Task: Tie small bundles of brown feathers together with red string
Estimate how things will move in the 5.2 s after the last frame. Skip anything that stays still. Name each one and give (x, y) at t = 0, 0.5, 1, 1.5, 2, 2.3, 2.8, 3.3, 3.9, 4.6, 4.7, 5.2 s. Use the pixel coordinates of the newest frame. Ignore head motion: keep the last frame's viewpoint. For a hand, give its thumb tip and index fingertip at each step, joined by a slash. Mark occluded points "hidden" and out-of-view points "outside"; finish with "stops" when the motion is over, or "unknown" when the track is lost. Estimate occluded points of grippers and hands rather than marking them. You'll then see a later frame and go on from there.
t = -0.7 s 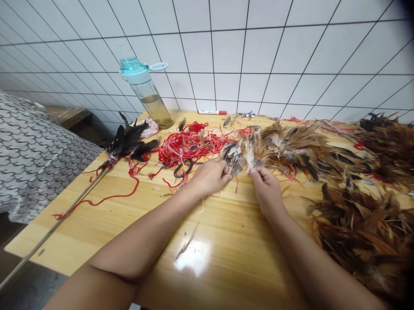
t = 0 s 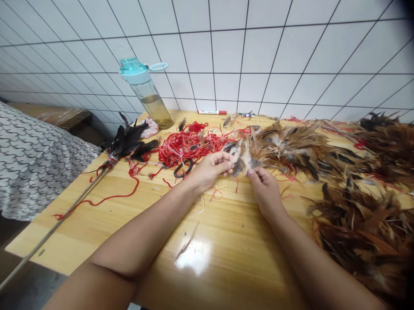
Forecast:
small bundle of brown feathers: (249, 158) (246, 158) (245, 160) (247, 160) (248, 158) (244, 161) (238, 159) (238, 160) (243, 161) (250, 155) stops
left hand: (237, 165)/(234, 161) (232, 159)/(230, 161) (239, 169)/(234, 173) (240, 171)/(237, 172) (246, 173)/(244, 174) (247, 175)/(239, 177) (242, 168)/(235, 170) (242, 169)/(237, 170) (247, 175)/(241, 175) (231, 173)/(223, 174) (231, 175)/(223, 175) (235, 162)/(230, 164)
right hand: (249, 170)/(247, 177) (247, 171)/(247, 180) (244, 174)/(245, 182) (244, 174)/(244, 182) (245, 174)/(245, 181) (240, 177)/(240, 185) (240, 176)/(237, 179) (238, 177)/(235, 181) (239, 176)/(239, 184) (249, 169)/(245, 174) stops

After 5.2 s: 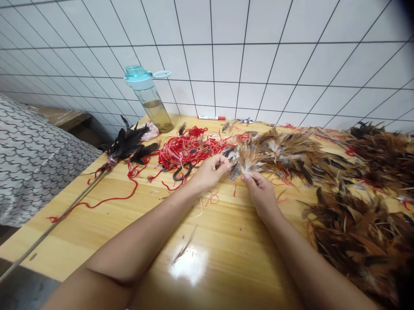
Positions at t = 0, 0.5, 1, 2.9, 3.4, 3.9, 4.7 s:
left hand: (233, 166)/(228, 168) (242, 176)/(236, 174) (243, 177)/(235, 174) (241, 174)/(236, 171) (234, 180)/(233, 178) (237, 170)/(232, 170) (244, 177)/(235, 174)
right hand: (244, 175)/(241, 180) (244, 176)/(240, 179) (242, 177)/(246, 187) (241, 178)/(241, 186) unknown

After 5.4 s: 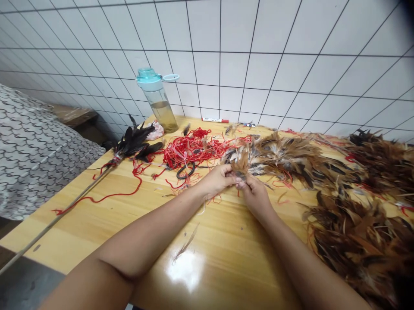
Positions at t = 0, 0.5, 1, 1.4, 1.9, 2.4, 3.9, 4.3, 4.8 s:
small bundle of brown feathers: (241, 165) (249, 164) (257, 158) (258, 157) (260, 158) (262, 159) (254, 162) (256, 161) (258, 166)
left hand: (246, 182)/(242, 176) (242, 172)/(238, 169) (240, 176)/(240, 173) (236, 171)/(237, 174) (254, 169)/(250, 170) (258, 165)/(248, 168) (250, 175)/(249, 182) (252, 175)/(248, 175) (251, 177)/(249, 184)
right hand: (240, 182)/(238, 188) (246, 178)/(244, 185) (257, 170)/(251, 178) (257, 170)/(252, 179) (259, 170)/(253, 178) (261, 171)/(256, 178) (256, 177)/(252, 183) (251, 176)/(251, 185) (255, 180)/(249, 180)

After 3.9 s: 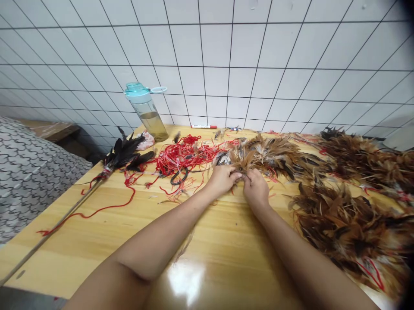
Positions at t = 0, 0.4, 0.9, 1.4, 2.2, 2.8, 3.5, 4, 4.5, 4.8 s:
right hand: (245, 175)/(242, 181) (240, 175)/(241, 183) (245, 179)/(240, 179) (241, 177)/(236, 176) (237, 177)/(235, 179) (240, 175)/(239, 184) (237, 172)/(235, 175) (237, 176)/(239, 184) (241, 173)/(242, 185) (242, 174)/(240, 184)

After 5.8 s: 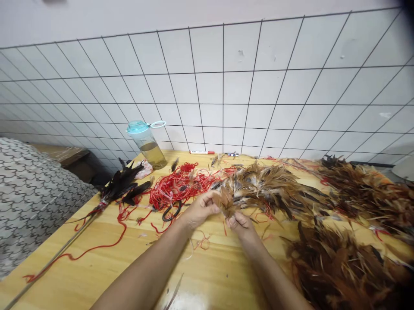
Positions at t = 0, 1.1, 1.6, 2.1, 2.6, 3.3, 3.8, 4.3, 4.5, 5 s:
long piece of red string: hidden (216, 153) (191, 153) (187, 167) (209, 167) (185, 114) (193, 161) hidden hidden hidden
short piece of red string: hidden hidden hidden hidden hidden hidden hidden hidden (203, 161) (195, 167)
left hand: (222, 210)/(223, 201) (212, 146)/(209, 149) (184, 146)/(181, 148) (186, 165)/(182, 167) (214, 162)/(211, 164) (193, 87)/(197, 91) (194, 151)/(193, 151) (206, 171)/(202, 171) (202, 165)/(200, 164) (194, 166)/(194, 167)
right hand: (230, 217)/(232, 229) (227, 215)/(228, 226) (230, 215)/(230, 226) (230, 215)/(230, 225) (230, 214)/(230, 227) (232, 215)/(232, 223) (234, 215)/(236, 223) stops

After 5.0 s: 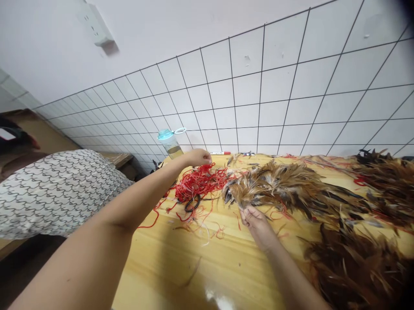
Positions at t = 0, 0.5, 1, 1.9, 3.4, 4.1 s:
small bundle of brown feathers: (240, 195) (240, 195) (240, 195) (255, 190) (250, 190) (249, 190)
short piece of red string: (211, 165) (216, 164) (220, 163) (244, 195) (241, 196) (244, 203)
left hand: (210, 165)/(210, 166) (219, 172)/(219, 173) (220, 159)/(218, 160) (247, 184)/(241, 182) (233, 190)/(232, 186) (240, 204)/(242, 203)
right hand: (243, 210)/(247, 219) (243, 209)/(244, 219) (242, 210)/(246, 220) (252, 203)/(253, 205) (250, 202)/(252, 208) (249, 203)/(250, 211)

